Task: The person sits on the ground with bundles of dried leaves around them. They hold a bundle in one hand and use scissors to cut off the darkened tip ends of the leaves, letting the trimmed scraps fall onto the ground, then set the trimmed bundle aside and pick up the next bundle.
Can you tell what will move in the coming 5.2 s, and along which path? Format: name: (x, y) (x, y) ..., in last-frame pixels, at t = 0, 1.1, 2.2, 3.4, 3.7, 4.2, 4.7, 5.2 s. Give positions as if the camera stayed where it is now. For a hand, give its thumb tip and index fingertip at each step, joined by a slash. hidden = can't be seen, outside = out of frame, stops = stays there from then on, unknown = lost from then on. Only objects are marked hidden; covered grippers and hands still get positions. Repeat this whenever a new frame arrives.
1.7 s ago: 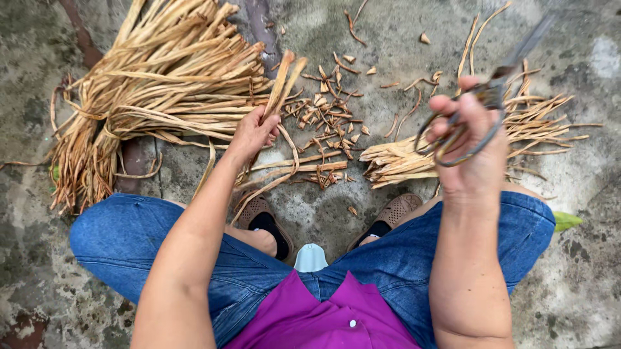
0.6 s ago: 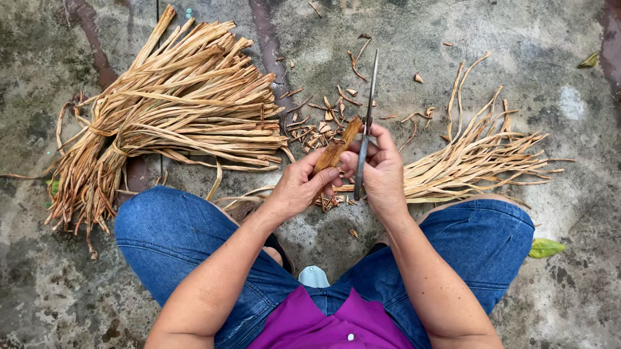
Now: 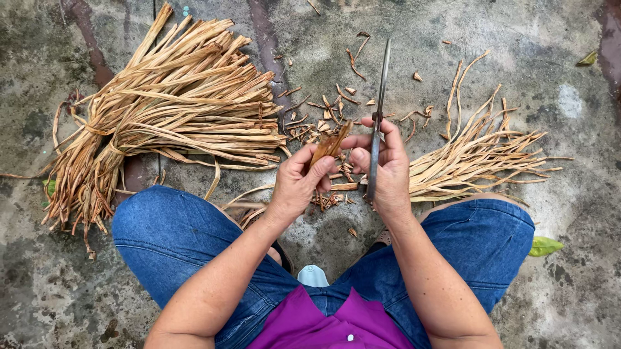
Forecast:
large metal scissors: (377, 121) (335, 160) (390, 128) (370, 140) (401, 128) (417, 129) (409, 124) (350, 148)
small bunch of dried leaf stalks: (325, 155) (304, 161) (332, 172) (264, 130) (243, 145) (284, 189) (281, 192) (287, 151)
left hand: (332, 159)/(337, 155) (316, 153)/(318, 142) (333, 169)/(343, 165) (285, 122)/(274, 109) (285, 112)/(285, 115) (308, 175)/(314, 171) (301, 180)/(297, 175) (296, 141)/(289, 139)
right hand: (354, 151)/(366, 122) (316, 178)/(326, 154) (360, 150)/(371, 125) (354, 145)/(352, 144) (393, 130)/(380, 131) (407, 133)/(397, 132) (396, 133)/(389, 131) (331, 156)/(335, 154)

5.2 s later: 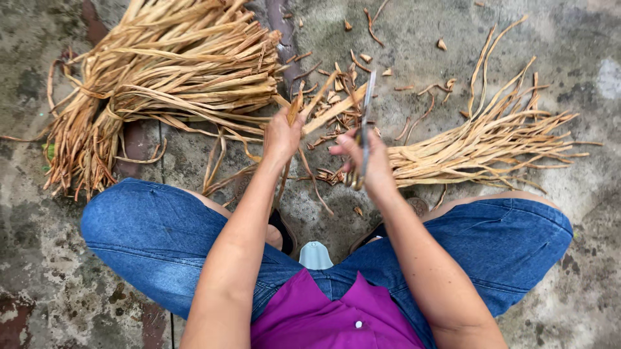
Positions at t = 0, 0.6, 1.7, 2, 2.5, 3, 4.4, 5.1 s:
large metal scissors: (364, 126) (353, 137) (309, 269) (328, 224) (378, 160) (367, 152) (347, 160) (349, 158)
small bunch of dried leaf stalks: (293, 126) (328, 160) (259, 173) (254, 166) (211, 171) (334, 169) (303, 153) (309, 154)
single long dried leaf stalk: hidden hidden hidden hidden (281, 152) (347, 256) (341, 288) (341, 288)
left hand: (303, 115)/(297, 112) (336, 180)/(336, 171) (223, 93)/(233, 84) (225, 109)/(220, 73) (170, 108)/(176, 95) (285, 149)/(290, 134) (317, 150)/(317, 138) (329, 158)/(325, 149)
right hand: (341, 135)/(346, 133) (333, 155)/(332, 141) (325, 293)/(308, 273) (322, 251)/(316, 232) (354, 168)/(362, 153) (343, 171)/(345, 149) (323, 187)/(344, 140) (329, 179)/(339, 154)

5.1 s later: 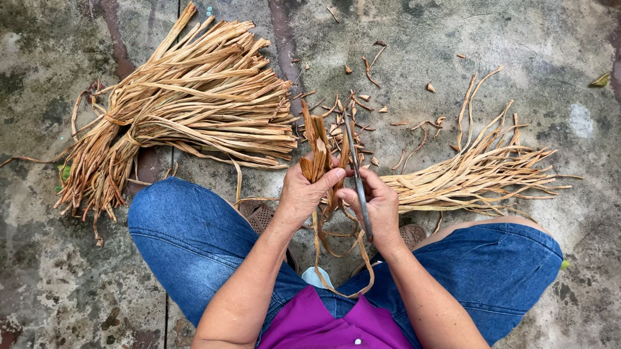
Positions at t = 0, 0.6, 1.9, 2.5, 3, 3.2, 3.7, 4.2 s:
large metal scissors: (356, 174) (398, 162) (409, 157) (350, 177) (361, 176) (372, 170) (377, 173) (402, 162)
small bunch of dried leaf stalks: (322, 170) (338, 178) (346, 188) (321, 177) (326, 181) (325, 181) (328, 182) (340, 195)
left hand: (340, 172)/(336, 166) (347, 179)/(351, 179) (358, 192)/(363, 185) (332, 169)/(331, 161) (338, 175)/(338, 171) (336, 172)/(338, 169) (346, 187)/(344, 180) (355, 210)/(358, 205)
right hand: (339, 192)/(348, 171) (363, 178)/(380, 154) (378, 168)/(391, 147) (329, 200)/(354, 163) (342, 190)/(351, 170) (344, 185)/(359, 164) (352, 184)/(362, 165) (366, 180)/(383, 153)

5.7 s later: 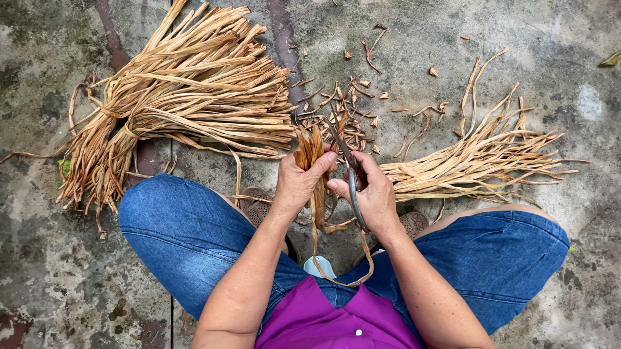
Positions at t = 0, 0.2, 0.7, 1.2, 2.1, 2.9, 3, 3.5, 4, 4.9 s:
large metal scissors: (351, 170) (350, 167) (361, 158) (357, 159) (354, 202) (293, 225) (292, 224) (355, 160) (374, 152) (384, 147)
small bunch of dried leaf stalks: (314, 170) (320, 170) (312, 167) (338, 157) (295, 149) (251, 140) (246, 141) (247, 101) (277, 120) (295, 147)
left hand: (331, 157)/(330, 150) (336, 159)/(336, 157) (322, 151)/(323, 132) (348, 169)/(340, 137) (274, 83)/(287, 72) (234, 57)/(255, 52) (234, 58)/(252, 51) (265, 94)/(281, 93) (293, 123)/(305, 123) (303, 160)/(313, 159)
right hand: (329, 185)/(349, 156) (329, 183)/(346, 158) (329, 183)/(347, 153) (334, 176)/(348, 153) (320, 226)/(331, 195) (293, 240)/(284, 216) (297, 239)/(288, 216) (345, 180)/(346, 149) (357, 168)/(363, 143) (367, 163)/(373, 140)

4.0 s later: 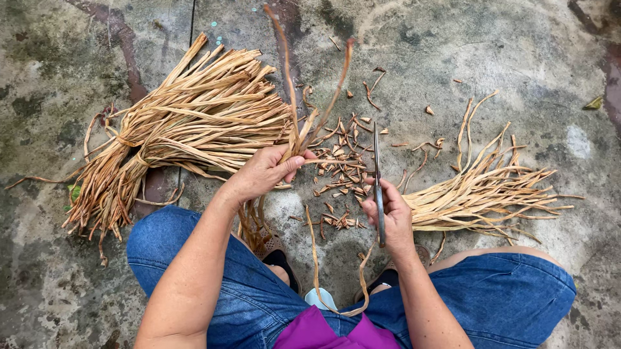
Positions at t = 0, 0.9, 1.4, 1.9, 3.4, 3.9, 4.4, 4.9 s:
large metal scissors: (377, 187) (387, 183) (404, 183) (358, 192) (372, 189) (356, 190) (401, 161) (523, 150)
small bunch of dried leaf stalks: (289, 157) (303, 182) (290, 180) (271, 180) (268, 173) (291, 154) (368, 177) (392, 176)
left hand: (304, 160)/(314, 159) (312, 194)/(321, 192) (303, 193)/(317, 195) (282, 189)/(301, 191) (283, 179)/(299, 181) (304, 147)/(319, 153) (372, 214)/(375, 180) (382, 207)/(388, 198)
right hand: (362, 202)/(367, 179) (372, 198)/(377, 176) (390, 188)/(387, 181) (359, 194)/(342, 190) (356, 193)/(357, 188) (327, 211)/(340, 186) (373, 172)/(381, 162) (521, 123)/(517, 129)

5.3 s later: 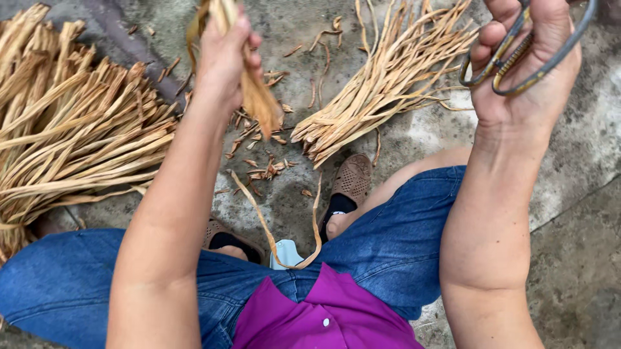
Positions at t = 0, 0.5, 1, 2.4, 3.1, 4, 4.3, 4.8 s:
large metal scissors: (529, 34) (601, 30) (582, 18) (213, 142) (204, 210) (211, 156) (200, 199) (196, 214)
small bunch of dried leaf stalks: (233, 39) (382, 72) (382, 83) stops
single long dried leaf stalk: (294, 267) (294, 267) (294, 267) (255, 150) (214, 122) (212, 170) (216, 131) (240, 179)
left hand: (244, 18)/(245, 25) (364, 94)/(365, 84) (363, 131)/(356, 90) (202, 214)/(226, 200) (155, 188)/(168, 159) (113, 197)/(123, 179) (93, 215)/(99, 183) (112, 172)/(130, 155)
right hand: outside/(526, 10) outside/(591, 16) outside/(574, 2) (199, 178)/(199, 144) (206, 238)/(189, 208) (205, 198)/(205, 161) (182, 222)/(177, 189) (197, 258)/(185, 236)

